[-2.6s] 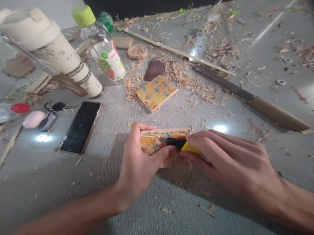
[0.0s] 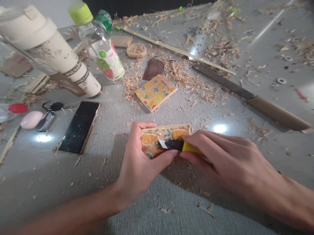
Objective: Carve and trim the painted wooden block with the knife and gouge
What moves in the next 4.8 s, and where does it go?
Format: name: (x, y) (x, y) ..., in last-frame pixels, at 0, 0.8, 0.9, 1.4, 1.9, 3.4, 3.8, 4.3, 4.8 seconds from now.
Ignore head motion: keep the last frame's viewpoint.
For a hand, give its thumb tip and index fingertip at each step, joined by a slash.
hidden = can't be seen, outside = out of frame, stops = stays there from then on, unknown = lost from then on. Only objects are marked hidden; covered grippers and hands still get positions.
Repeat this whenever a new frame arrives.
wooden block painted with carrots and strawberries: (165, 140) (151, 157) (153, 158) (154, 160) stops
yellow and black utility knife: (191, 148) (200, 136) (205, 135) (184, 147) (190, 153) hidden (182, 149) (198, 158) (204, 147)
left hand: (176, 149)/(152, 129) (154, 151)/(159, 127) (154, 151)/(158, 126) (153, 152)/(156, 131) (159, 167)/(151, 126) (154, 187)/(148, 134) (155, 188)/(147, 135) (151, 186)/(149, 134) (148, 178)/(154, 151)
right hand: (187, 150)/(191, 154) (187, 139)/(195, 137) (188, 138)/(192, 134) (185, 154)/(178, 151) (185, 156)/(175, 153) unknown

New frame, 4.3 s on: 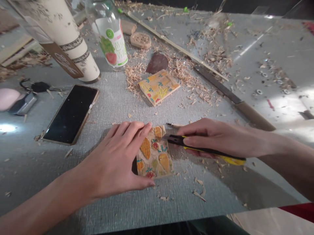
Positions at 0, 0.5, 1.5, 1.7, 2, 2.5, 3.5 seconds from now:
yellow and black utility knife: (202, 149) (207, 139) (178, 142) (178, 141) (176, 140) stops
left hand: (149, 177)/(152, 127) (148, 170)/(156, 143) (148, 165)/(154, 142) (148, 166)/(153, 143) (146, 166)/(153, 142) (146, 167)/(152, 143) (145, 168)/(152, 144)
right hand: (178, 143)/(196, 154) (187, 125)/(186, 139) (187, 143)/(175, 144) (186, 140)/(174, 140) (190, 137)/(175, 140) (191, 137)/(175, 140) (186, 138)/(178, 146)

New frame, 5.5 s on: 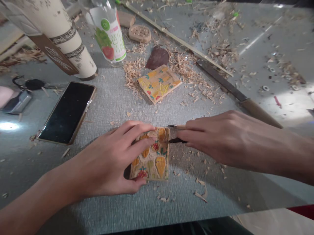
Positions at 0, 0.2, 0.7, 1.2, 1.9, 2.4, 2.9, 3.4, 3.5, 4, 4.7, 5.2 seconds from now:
yellow and black utility knife: (179, 140) (177, 140) (175, 139) (175, 140) (177, 138) (179, 140) (184, 146) (190, 151) (188, 149) (183, 148) (179, 157) (184, 137)
left hand: (140, 165)/(155, 143) (140, 166)/(155, 143) (140, 166)/(155, 143) (140, 166)/(154, 144) (141, 167)/(155, 145) (139, 168)/(156, 146) (142, 167)/(156, 145) (143, 167)/(156, 142) (144, 169)/(157, 142) (148, 168)/(156, 143) stops
right hand: (193, 137)/(181, 141) (193, 133)/(186, 142) (192, 130)/(187, 140) (189, 129)/(185, 139) (189, 134)/(177, 142) (181, 139)/(182, 150) unknown

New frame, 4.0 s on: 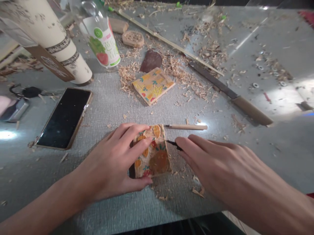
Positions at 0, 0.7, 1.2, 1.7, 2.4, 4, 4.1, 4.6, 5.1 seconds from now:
yellow and black utility knife: (178, 147) (175, 156) (179, 136) (181, 142) (179, 147) (174, 142) (171, 140) (170, 140) (168, 141)
left hand: (146, 168)/(152, 143) (145, 168)/(151, 144) (144, 168)/(150, 144) (145, 169)/(151, 144) (149, 174)/(149, 145) (133, 169)/(154, 157) (131, 169)/(156, 156) (132, 168)/(155, 157) (134, 169)/(152, 159)
right hand: (207, 166)/(186, 164) (198, 160)/(183, 164) (188, 141)/(182, 141) (205, 156)/(187, 154) (187, 153)/(178, 155) (178, 142)/(173, 142) (174, 140)/(172, 141) (174, 138)/(172, 141) (172, 140)/(172, 143)

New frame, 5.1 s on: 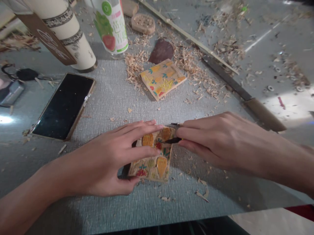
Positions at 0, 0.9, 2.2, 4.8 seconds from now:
left hand: (138, 167)/(158, 159) (144, 170)/(156, 158) (143, 170)/(156, 158) (142, 176)/(158, 157)
right hand: (181, 140)/(180, 143) (188, 138)/(183, 142) (208, 139)/(188, 144) unknown

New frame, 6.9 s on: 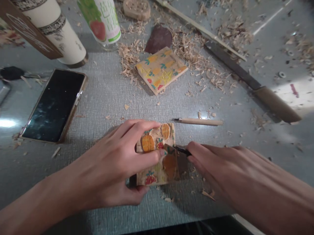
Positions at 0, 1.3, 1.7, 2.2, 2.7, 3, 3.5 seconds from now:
yellow and black utility knife: hidden (196, 141) (197, 136) (208, 111) (208, 137) (186, 139) (206, 106)
thin wooden-handled gouge: (198, 121) (198, 121) (198, 121) (198, 121) (190, 119) (184, 118) (197, 121)
left hand: (141, 173)/(156, 160) (133, 169)/(153, 160) (140, 170)/(156, 157) (140, 169)/(157, 156) (137, 167)/(160, 153) (138, 167)/(157, 156) (138, 168)/(157, 156)

